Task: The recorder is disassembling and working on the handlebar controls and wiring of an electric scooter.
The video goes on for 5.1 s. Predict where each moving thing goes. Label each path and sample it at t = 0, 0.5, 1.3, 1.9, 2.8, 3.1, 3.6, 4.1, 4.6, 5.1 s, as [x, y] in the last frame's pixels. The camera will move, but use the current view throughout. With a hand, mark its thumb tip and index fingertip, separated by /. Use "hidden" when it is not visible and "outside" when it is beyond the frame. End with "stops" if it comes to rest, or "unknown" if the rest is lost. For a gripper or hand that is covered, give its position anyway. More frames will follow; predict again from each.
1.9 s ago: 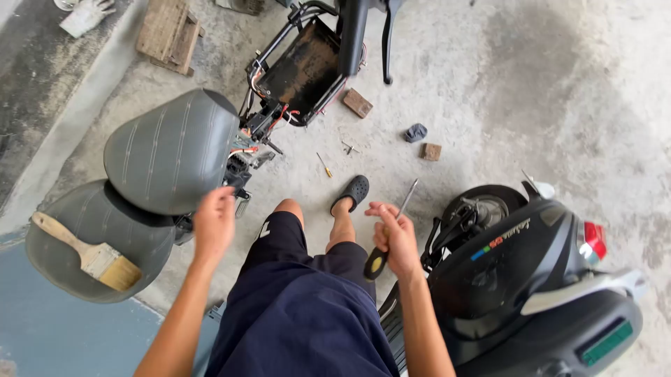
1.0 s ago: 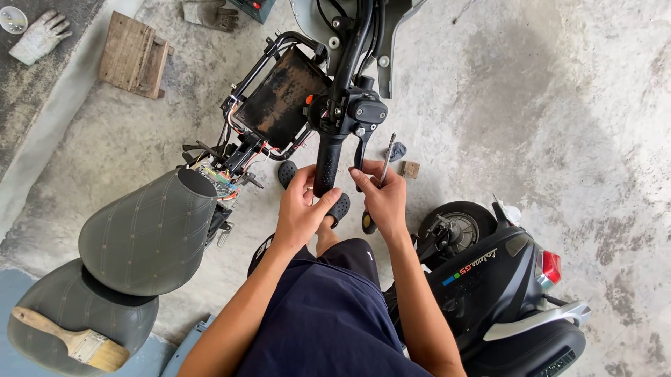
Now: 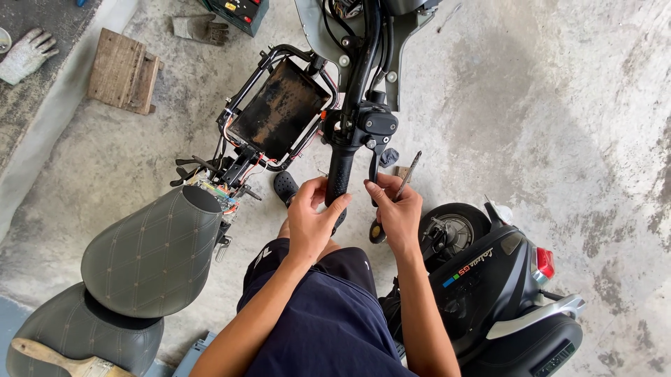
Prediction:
screwdriver with black and yellow handle: [395, 199] [391, 192] [394, 199] [394, 150] [390, 137] [392, 136] [410, 148] [394, 141] [392, 144] [394, 153]
scooter handlebar with black grip and brake lever: [347, 136] [347, 131] [351, 131] [342, 121] [335, 109] [338, 116] [328, 109] [352, 138] [352, 148] [347, 152]
left hand: [349, 196]/[333, 181] [349, 192]/[332, 179] [348, 191]/[335, 175] [342, 167]/[347, 166] [346, 157]/[340, 157] [352, 153]/[346, 155] [285, 155]/[269, 138] [346, 182]/[347, 193] [350, 200]/[343, 202] [338, 199]/[338, 200]
right hand: [369, 184]/[370, 179] [367, 177]/[368, 171] [370, 181]/[373, 175] [372, 129]/[370, 127] [366, 116]/[364, 113] [367, 115]/[365, 120] [385, 111]/[419, 95] [365, 123]/[390, 130] [371, 130]/[386, 133] [374, 137]/[382, 140]

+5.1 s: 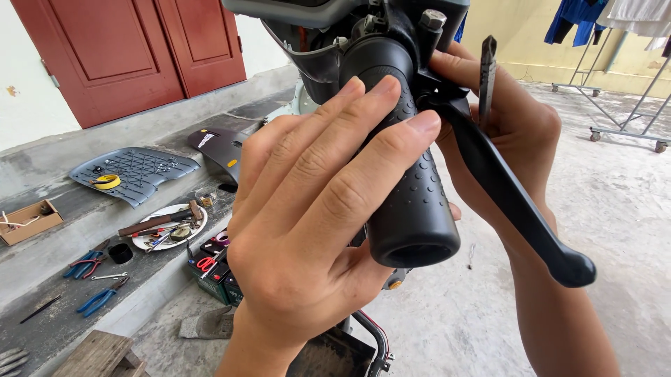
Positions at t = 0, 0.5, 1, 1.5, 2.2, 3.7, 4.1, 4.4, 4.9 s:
screwdriver with black and yellow handle: [485, 89] [474, 91] [465, 101] [464, 99] [478, 107] [553, 129] outside [636, 11] [509, 70]
scooter handlebar with black grip and brake lever: [377, 63] [375, 68] [373, 76] [375, 76] [404, 90] [405, 116] [353, 84] [401, 135] [414, 112]
left hand: [425, 219]/[412, 119] [396, 170]/[421, 146] [433, 208]/[373, 177] [378, 196]/[413, 169] [483, 217]/[427, 209] [493, 243]/[397, 202] [405, 102]/[344, 137] [455, 164]/[408, 188] [456, 187]/[452, 199]
right hand: [427, 101]/[441, 60] [418, 108]/[433, 63] [405, 124]/[429, 72] [409, 123]/[433, 65] [427, 134]/[451, 72] [508, 147]/[479, 102] [628, 25]/[562, 27] [505, 44]/[491, 11] [444, 100]/[445, 54]

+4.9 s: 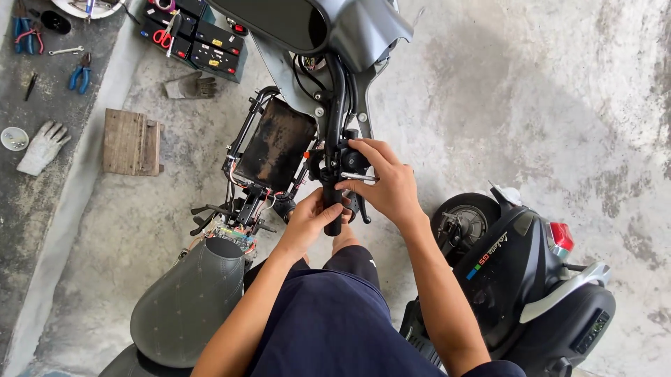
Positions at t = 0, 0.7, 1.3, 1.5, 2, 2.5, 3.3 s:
left hand: [338, 205]/[343, 193] [342, 197]/[342, 191] [343, 194]/[335, 191] [343, 193]/[336, 191] [343, 192]/[340, 188] [339, 197]/[341, 199] [351, 193]/[345, 192]

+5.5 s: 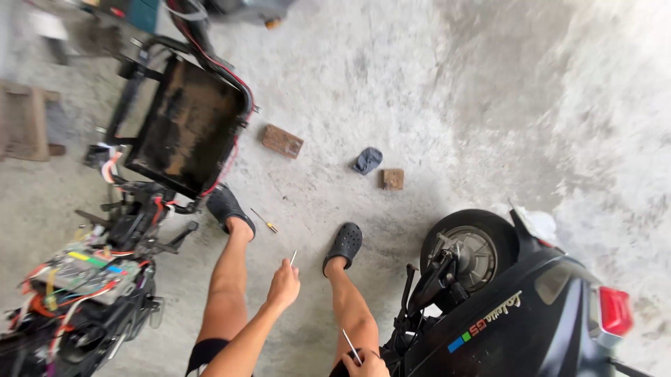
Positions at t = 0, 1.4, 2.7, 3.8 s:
screwdriver with black and yellow handle: [354, 353] outside outside outside
metal T-handle socket wrench: [292, 260] hidden outside hidden
right hand: [341, 367]/[355, 365] outside outside outside

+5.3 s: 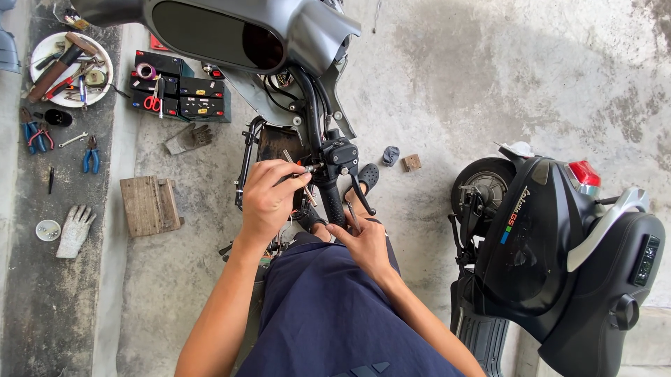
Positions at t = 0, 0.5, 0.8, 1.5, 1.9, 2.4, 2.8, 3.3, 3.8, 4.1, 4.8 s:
screwdriver with black and yellow handle: [354, 222] [354, 225] [357, 237] [354, 241] [397, 214] [426, 172] [423, 178] [368, 231] [297, 202] [304, 206] [306, 210]
metal T-handle socket wrench: [300, 175] [301, 175] [302, 174] [303, 174] [332, 154] [348, 141] [349, 143] [376, 142] stops
scooter handlebar with black grip and brake lever: [323, 168] [326, 169] [325, 168] [326, 166] [350, 140] [355, 118] [354, 119] [364, 126] [377, 122] [378, 113] [374, 117]
left hand: [296, 182]/[307, 174] [299, 179]/[308, 172] [298, 178]/[308, 172] [302, 175]/[308, 170] [325, 167]/[340, 155] [345, 148]/[353, 135] [346, 149]/[351, 137] [367, 265]/[360, 251] [325, 222]/[316, 222] [327, 224]/[317, 225] [327, 229]/[316, 231]
right hand: [329, 227]/[344, 224] [329, 226]/[344, 225] [341, 220]/[331, 223] [334, 223]/[329, 224] [392, 189]/[380, 200] [415, 147]/[409, 142] [412, 152]/[410, 141] [395, 236]/[364, 191] [384, 148]/[394, 145] [395, 125]/[402, 126] [388, 137]/[411, 100]

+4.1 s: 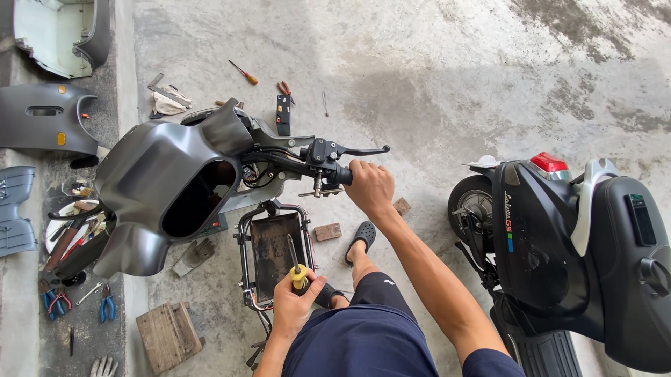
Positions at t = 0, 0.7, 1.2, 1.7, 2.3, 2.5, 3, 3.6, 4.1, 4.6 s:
screwdriver with black and yellow handle: [298, 271] [302, 274] [300, 273] [326, 267] [352, 174] [350, 172] [347, 173] [332, 171] stops
metal T-handle socket wrench: [318, 190] [318, 190] [318, 190] [318, 190] [291, 223] [295, 218] stops
scooter handlebar with black grip and brake lever: [329, 172] [327, 176] [324, 179] [310, 187] [302, 205] [307, 203] stops
left hand: [323, 278]/[315, 283] [325, 283]/[316, 289] [321, 282]/[315, 287] [328, 291]/[323, 277] [292, 222]/[313, 221] [300, 218]/[312, 217] [304, 217]/[315, 217] [303, 219]/[312, 218] [300, 220]/[308, 219] [307, 218]/[317, 218]
right hand: [348, 175]/[353, 173] [347, 186]/[351, 152] [342, 170]/[347, 152] [342, 237]/[342, 213] [312, 181]/[308, 163] [307, 184]/[313, 179] [317, 200]/[315, 172] stops

